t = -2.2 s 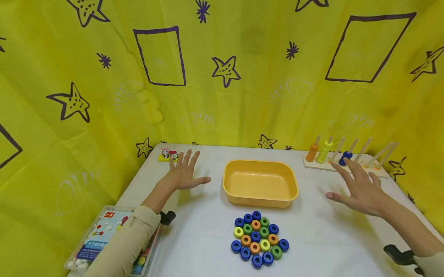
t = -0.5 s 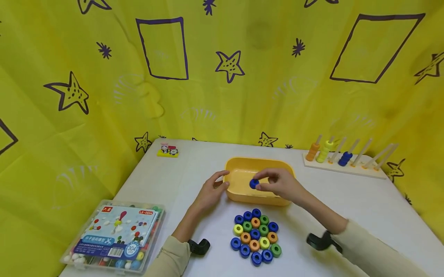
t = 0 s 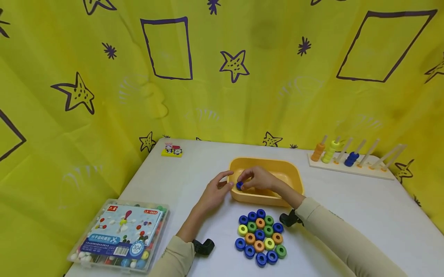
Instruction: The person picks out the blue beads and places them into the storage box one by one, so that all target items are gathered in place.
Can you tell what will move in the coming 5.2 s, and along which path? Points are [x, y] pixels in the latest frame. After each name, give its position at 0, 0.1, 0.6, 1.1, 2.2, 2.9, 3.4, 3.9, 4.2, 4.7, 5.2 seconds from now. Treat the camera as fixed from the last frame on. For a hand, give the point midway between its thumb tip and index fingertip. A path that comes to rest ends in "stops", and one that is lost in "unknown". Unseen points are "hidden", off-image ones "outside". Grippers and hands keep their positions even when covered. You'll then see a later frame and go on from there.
blue ring bead: [278, 228] [278, 228] [278, 228] [278, 227] [244, 175] [239, 178] stops
right hand: [243, 185] [242, 186] [265, 192] [284, 229] [248, 175] [244, 177] [266, 205] [277, 257] [278, 260] stops

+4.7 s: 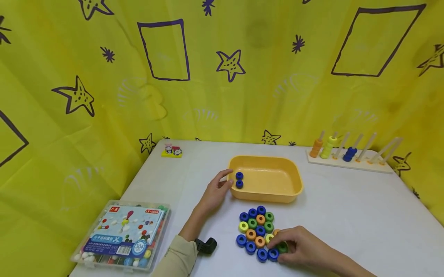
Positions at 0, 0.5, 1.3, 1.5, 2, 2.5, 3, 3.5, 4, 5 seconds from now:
blue ring bead: [273, 254] [274, 254] [275, 246] [270, 211] [248, 181] [248, 185] stops
blue ring bead: [262, 255] [262, 255] [262, 255] [262, 255] [262, 255] [262, 255] [262, 255] [262, 255] [262, 256] [253, 171]
right hand: [277, 255] [276, 256] [278, 247] [274, 212] [251, 181] [251, 185] [265, 217] [265, 258] [263, 260] [257, 171]

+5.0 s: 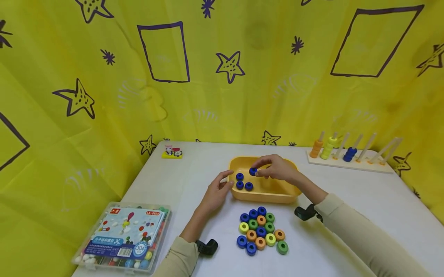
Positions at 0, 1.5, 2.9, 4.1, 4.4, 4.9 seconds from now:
blue ring bead: [251, 249] [251, 249] [257, 179] stops
right hand: [257, 172] [257, 246] [262, 181] [251, 204] [244, 241] [245, 244]

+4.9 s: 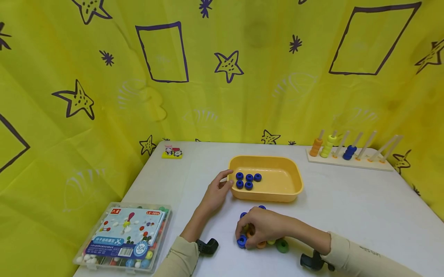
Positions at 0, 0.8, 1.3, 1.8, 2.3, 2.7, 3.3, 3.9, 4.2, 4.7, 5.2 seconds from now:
blue ring bead: [242, 242] [258, 181] [258, 187] stops
blue ring bead: [261, 230] [261, 230] [261, 230] [261, 230] [261, 230] [261, 231] [262, 234] [262, 201] [264, 176] [263, 181] [265, 181]
right hand: [244, 243] [262, 183] [262, 189] [265, 196] [264, 229] [263, 233] [264, 237] [265, 202] [267, 177] stops

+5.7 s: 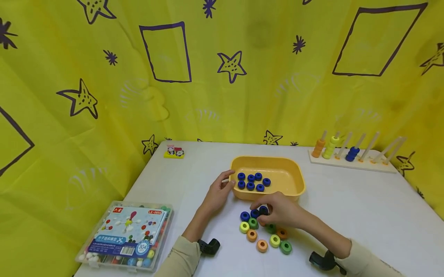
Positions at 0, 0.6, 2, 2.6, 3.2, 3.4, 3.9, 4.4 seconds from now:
blue ring bead: [255, 213] [253, 214] [265, 172] stops
right hand: [257, 215] [256, 216] [269, 173] [270, 175] [264, 179] [255, 200] [245, 217] [246, 216]

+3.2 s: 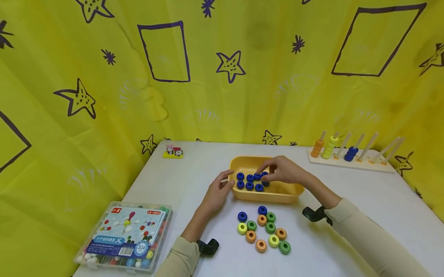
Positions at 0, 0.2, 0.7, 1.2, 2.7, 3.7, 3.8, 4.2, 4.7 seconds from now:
blue ring bead: [242, 216] [242, 216] [242, 217] [242, 216] hidden [266, 191] stops
right hand: [263, 179] [254, 201] [244, 218] [245, 217] [270, 193] [271, 192] [272, 190] [272, 187] [273, 204]

